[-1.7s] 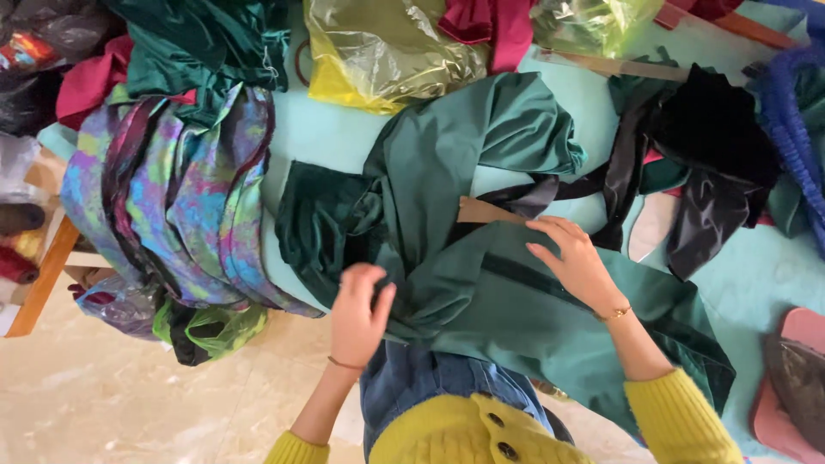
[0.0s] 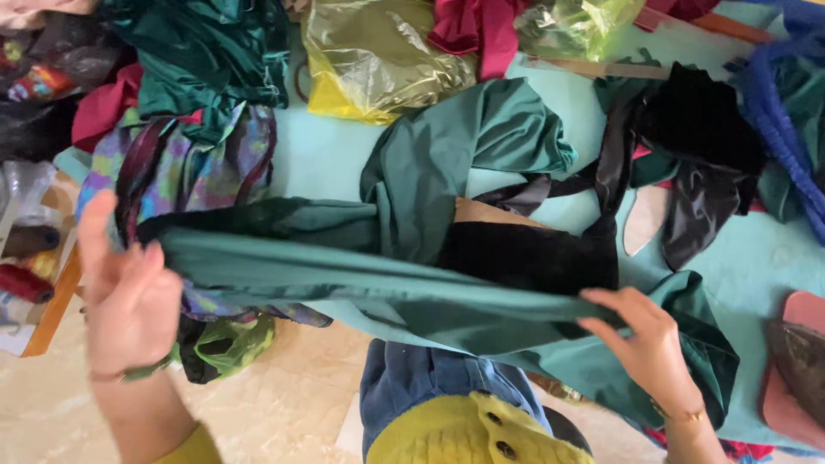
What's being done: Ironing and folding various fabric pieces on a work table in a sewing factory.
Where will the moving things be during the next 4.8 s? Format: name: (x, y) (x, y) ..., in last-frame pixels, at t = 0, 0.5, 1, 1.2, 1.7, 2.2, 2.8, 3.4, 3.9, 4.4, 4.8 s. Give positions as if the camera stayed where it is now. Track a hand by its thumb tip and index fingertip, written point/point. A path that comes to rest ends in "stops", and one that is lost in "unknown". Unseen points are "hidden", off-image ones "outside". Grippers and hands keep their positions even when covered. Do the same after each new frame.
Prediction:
dark green velvet trousers: (432, 271) (401, 312) (419, 340) (490, 326) (506, 287) (504, 274) (476, 269) (500, 272) (507, 269) stops
right hand: (585, 324)/(589, 294) (615, 382)/(603, 367) outside (744, 408)/(738, 408) (689, 343)/(690, 346) (584, 277)/(587, 250) (539, 213)/(542, 207) (622, 287)/(623, 291) (640, 285)/(648, 261) (587, 325)/(592, 284) (704, 227)/(728, 225)

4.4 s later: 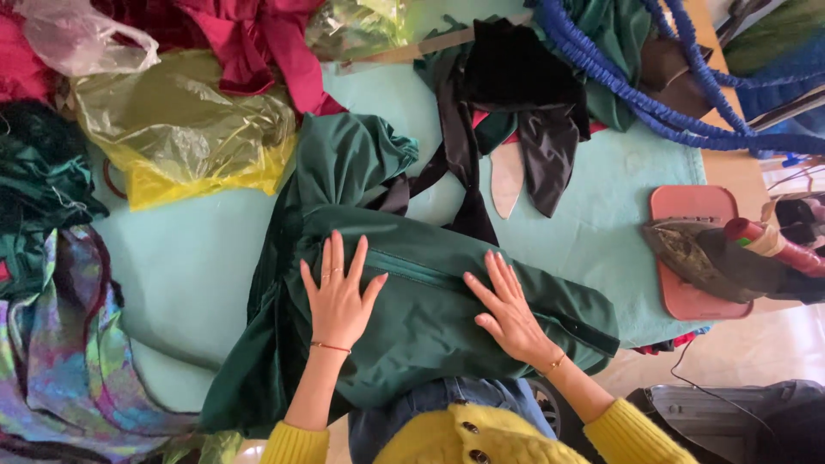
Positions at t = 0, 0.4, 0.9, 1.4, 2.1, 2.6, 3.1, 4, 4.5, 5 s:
black pressing cloth: (531, 103) (531, 103) (535, 101) (541, 275) (515, 323) (519, 428) (451, 391) (417, 304) stops
left hand: (388, 279)/(365, 240) (468, 332)/(452, 289) (473, 319)/(452, 282) (537, 282)/(548, 226) (475, 285)/(468, 267) unknown
right hand: (476, 315)/(468, 271) (561, 163)/(581, 152) (573, 137)/(584, 139) (570, 296)/(578, 284) outside outside (649, 334)/(651, 340) (543, 323)/(556, 276) (723, 253)/(776, 214) (727, 265)/(735, 224)

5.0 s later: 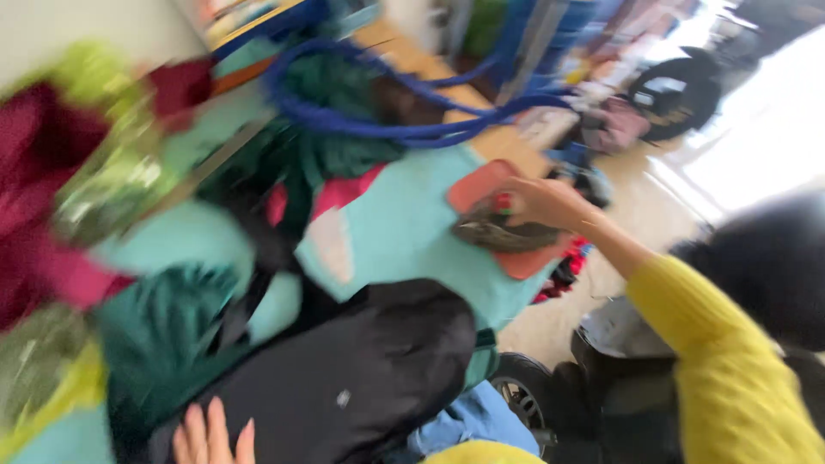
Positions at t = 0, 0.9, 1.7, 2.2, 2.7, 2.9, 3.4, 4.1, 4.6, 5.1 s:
black pressing cloth: (342, 380) (342, 380) (342, 380) (342, 380) (342, 380) (342, 380) (342, 380) (330, 410) (395, 344) (426, 330)
steam iron with red handle: (522, 219) (235, 425) (287, 414) (274, 412) (314, 409) (229, 431) (309, 409) (437, 319) (510, 214) (435, 267)
left hand: (249, 422)/(215, 403) outside/(154, 453) outside/(142, 460) outside outside outside outside (162, 454)/(155, 460) (321, 437)/(332, 437) (382, 424)/(385, 412)
right hand: (511, 225)/(495, 193) (183, 433)/(207, 395) (268, 426)/(274, 383) (259, 426)/(269, 387) (320, 424)/(318, 381) (214, 439)/(219, 397) (328, 422)/(327, 381) (428, 304)/(433, 283) (506, 181)/(503, 184) (438, 307)/(416, 328)

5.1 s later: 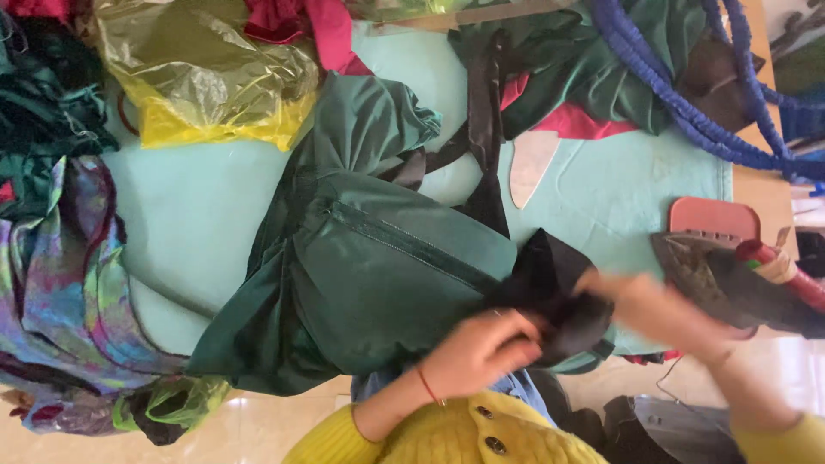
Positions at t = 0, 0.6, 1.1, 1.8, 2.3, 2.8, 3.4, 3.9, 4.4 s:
dark green velvet trousers: (380, 258) (380, 258) (361, 260) (140, 272) (271, 315) (399, 310) (415, 271) (419, 269) (423, 284)
black pressing cloth: (548, 299) (611, 151) stops
left hand: (536, 350)/(537, 342) (433, 272)/(430, 233) (314, 204)/(298, 222) outside outside (252, 287)/(252, 221) (404, 202)/(395, 191) (421, 233)/(418, 201) (458, 288)/(446, 239)
right hand: (617, 299)/(574, 296) (528, 252)/(529, 224) (555, 295)/(564, 309) (668, 49)/(667, 53) (677, 300)/(668, 275) (659, 381)/(654, 369) (595, 320)/(598, 322) (537, 278)/(543, 279) (458, 279)/(462, 235)

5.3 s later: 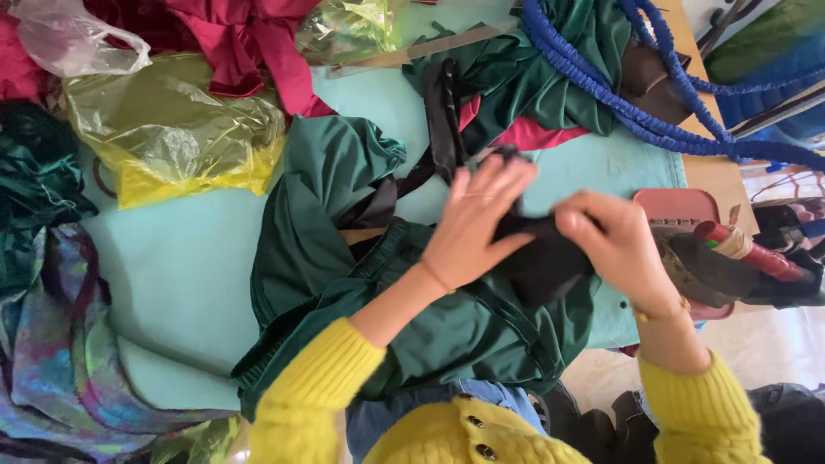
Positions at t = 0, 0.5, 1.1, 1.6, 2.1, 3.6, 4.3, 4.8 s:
black pressing cloth: (541, 245) (580, 379) (479, 415) (418, 313) (412, 317) stops
steam iron with red handle: (728, 264) (728, 264) (728, 264) (728, 264) (728, 264) (478, 296) stops
left hand: (526, 238)/(532, 175) (492, 392)/(499, 387) (340, 409)/(336, 408) (394, 258)/(389, 230) (443, 303)/(428, 262) (383, 251)/(379, 238) stops

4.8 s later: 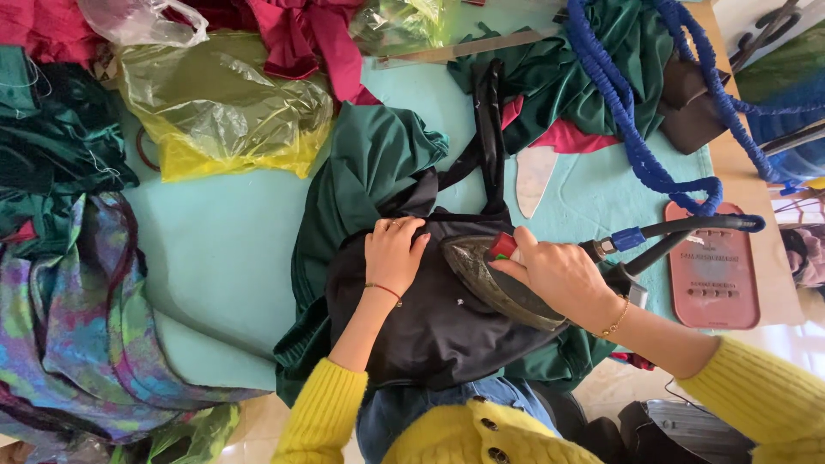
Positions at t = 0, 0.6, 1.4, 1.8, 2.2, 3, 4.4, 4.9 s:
dark green velvet trousers: (355, 187) (355, 187) (355, 187) (355, 187) (355, 187) (425, 293) (433, 296) (433, 297)
black pressing cloth: (445, 309) (445, 309) (451, 305) (335, 353) (179, 252) (159, 231) stops
steam iron with red handle: (531, 280) (548, 289) (738, 256) stops
left hand: (427, 236)/(422, 225) (423, 231)/(420, 226) (439, 234)/(438, 233) (236, 303)/(238, 318) (124, 150)/(100, 118) (447, 252)/(441, 247) (472, 219)/(464, 218) (466, 230)/(449, 220)
right hand: (498, 270)/(523, 246) (518, 284)/(544, 258) (735, 225)/(726, 217) (722, 225)/(741, 198) (554, 290)/(556, 271) (507, 300)/(508, 285) (520, 254)/(508, 260) (522, 258)/(503, 263)

